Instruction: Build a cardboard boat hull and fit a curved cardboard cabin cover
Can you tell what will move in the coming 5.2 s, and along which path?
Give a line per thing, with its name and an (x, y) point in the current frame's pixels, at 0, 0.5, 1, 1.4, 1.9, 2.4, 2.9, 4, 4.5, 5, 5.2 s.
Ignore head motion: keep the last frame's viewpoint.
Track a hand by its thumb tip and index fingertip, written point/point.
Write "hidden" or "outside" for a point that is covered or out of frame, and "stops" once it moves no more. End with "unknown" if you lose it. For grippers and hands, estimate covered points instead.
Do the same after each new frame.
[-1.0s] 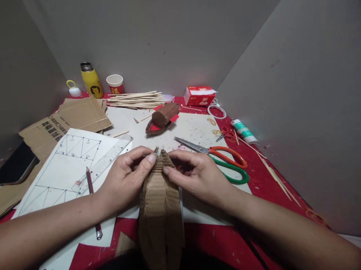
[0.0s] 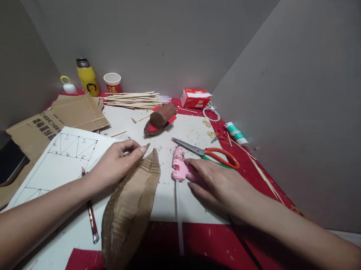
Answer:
brown cardboard boat hull: (131, 208) (140, 208) (142, 214) (142, 216) (141, 216) (141, 218) (142, 219) (142, 221) (142, 221) (141, 221) (140, 219)
pink hot glue gun: (180, 166) (183, 177) (185, 190) (188, 200) (180, 201) (182, 202) (188, 203) (201, 202) (199, 202) (207, 188) (209, 184)
left hand: (149, 148)/(142, 159) (150, 154)/(139, 166) (145, 181)/(147, 172) (141, 184)/(150, 177) (143, 182)/(148, 180) (141, 179)/(148, 181) (140, 180)/(149, 183) (141, 183)/(151, 181) (141, 183)/(151, 181) (141, 181)/(153, 168) (140, 179)/(151, 158)

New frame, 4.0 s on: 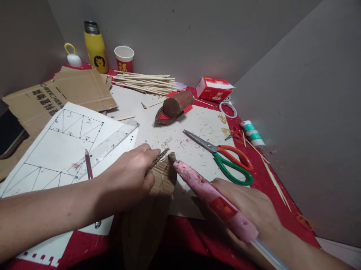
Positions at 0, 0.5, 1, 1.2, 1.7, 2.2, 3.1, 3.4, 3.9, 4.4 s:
brown cardboard boat hull: (148, 211) (148, 212) (147, 211) (145, 209) (148, 206) (157, 210) (157, 205) (156, 205) (158, 206) (161, 207)
pink hot glue gun: (215, 200) (213, 200) (221, 186) (223, 181) (205, 150) stops
left hand: (149, 172)/(159, 172) (149, 173)/(160, 171) (149, 170)/(163, 158) (147, 168)/(161, 147) (147, 167)/(159, 152) (159, 160)/(164, 158) (162, 158)/(167, 157) (161, 159)/(166, 151) (160, 160)/(166, 153) (162, 159)/(164, 158)

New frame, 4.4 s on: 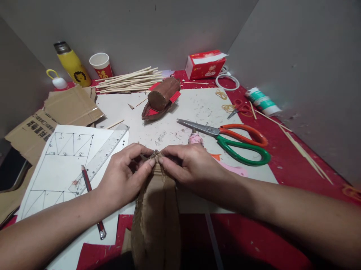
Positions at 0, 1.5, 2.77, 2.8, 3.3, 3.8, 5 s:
brown cardboard boat hull: (157, 212) (165, 215) (153, 216) (152, 216) (152, 216) (158, 214) (144, 213)
left hand: (152, 161)/(154, 159) (156, 163)/(153, 164) (163, 174)/(164, 176) (163, 174)/(164, 177) (165, 173)/(162, 169) unknown
right hand: (162, 160)/(168, 171) (162, 159)/(156, 165) (167, 156)/(164, 164) (167, 157)/(163, 164) (167, 156)/(163, 164) (168, 150)/(163, 154) (162, 160)/(164, 169)

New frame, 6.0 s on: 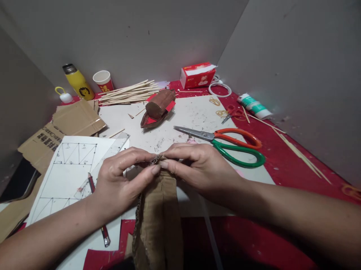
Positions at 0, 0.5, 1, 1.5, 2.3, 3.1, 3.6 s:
brown cardboard boat hull: (159, 218) (153, 220) (156, 222) (156, 219) (166, 213) (167, 224) (157, 226)
left hand: (155, 167)/(159, 162) (155, 165)/(159, 164) (156, 167)/(159, 166) (157, 163)/(155, 162) (152, 166)/(149, 157) (153, 169)/(152, 164) (148, 167)/(147, 165)
right hand: (161, 162)/(155, 169) (164, 161)/(165, 180) (163, 162)/(165, 179) (162, 161)/(162, 175) (164, 155)/(162, 163) (159, 161)/(156, 167) (194, 147)/(186, 148)

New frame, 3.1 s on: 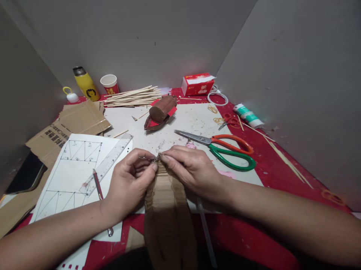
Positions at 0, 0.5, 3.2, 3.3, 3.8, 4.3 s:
brown cardboard boat hull: (169, 214) (159, 215) (157, 215) (157, 214) (158, 214) (161, 215)
pink hot glue gun: (191, 146) (191, 146) (221, 176) (206, 163) (189, 149) (189, 149)
right hand: (163, 159)/(159, 165) (194, 148)/(187, 149) (204, 181)/(201, 181) (202, 170)/(203, 170) (180, 174)/(175, 168) (165, 166)/(166, 175)

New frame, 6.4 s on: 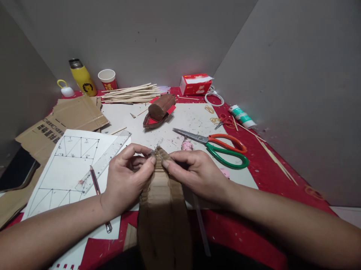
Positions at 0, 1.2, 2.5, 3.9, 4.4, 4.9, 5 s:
brown cardboard boat hull: (162, 209) (163, 198) (167, 204) (180, 209) (181, 197) (169, 174) (170, 176)
left hand: (155, 159)/(151, 156) (155, 160)/(156, 154) (152, 151)/(151, 149) (156, 161)/(156, 170) (143, 145)/(142, 156) (136, 138)/(135, 144) (137, 138)/(136, 145)
right hand: (165, 163)/(180, 176) (168, 155)/(178, 168) (164, 159)/(176, 171) (160, 168)/(157, 173) (170, 150)/(165, 160) (165, 151)/(162, 138) (161, 160)/(157, 141)

